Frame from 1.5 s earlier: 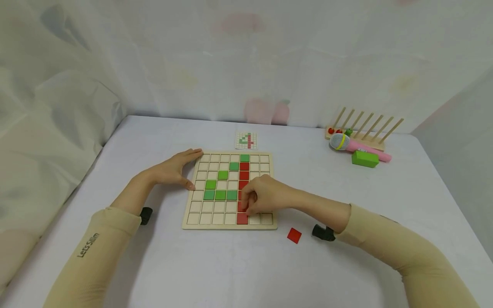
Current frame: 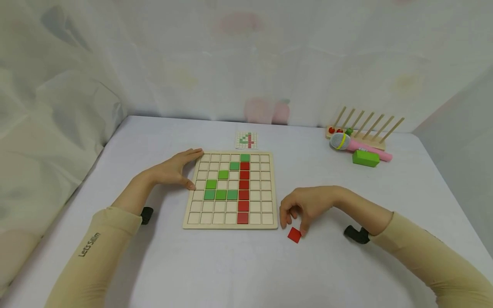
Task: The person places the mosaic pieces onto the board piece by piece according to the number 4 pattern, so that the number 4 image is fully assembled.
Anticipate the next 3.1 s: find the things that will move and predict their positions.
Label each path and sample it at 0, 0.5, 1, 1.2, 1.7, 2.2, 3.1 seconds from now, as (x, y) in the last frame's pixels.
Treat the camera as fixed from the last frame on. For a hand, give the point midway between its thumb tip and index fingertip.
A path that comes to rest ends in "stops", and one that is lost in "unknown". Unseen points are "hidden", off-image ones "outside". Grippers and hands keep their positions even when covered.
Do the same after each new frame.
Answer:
red square mosaic tile: (294, 235) (294, 235) (293, 234) (293, 232) (288, 219) (272, 199) (255, 194)
right hand: (288, 233) (288, 236) (288, 236) (288, 233) (283, 217) (267, 198) (249, 191)

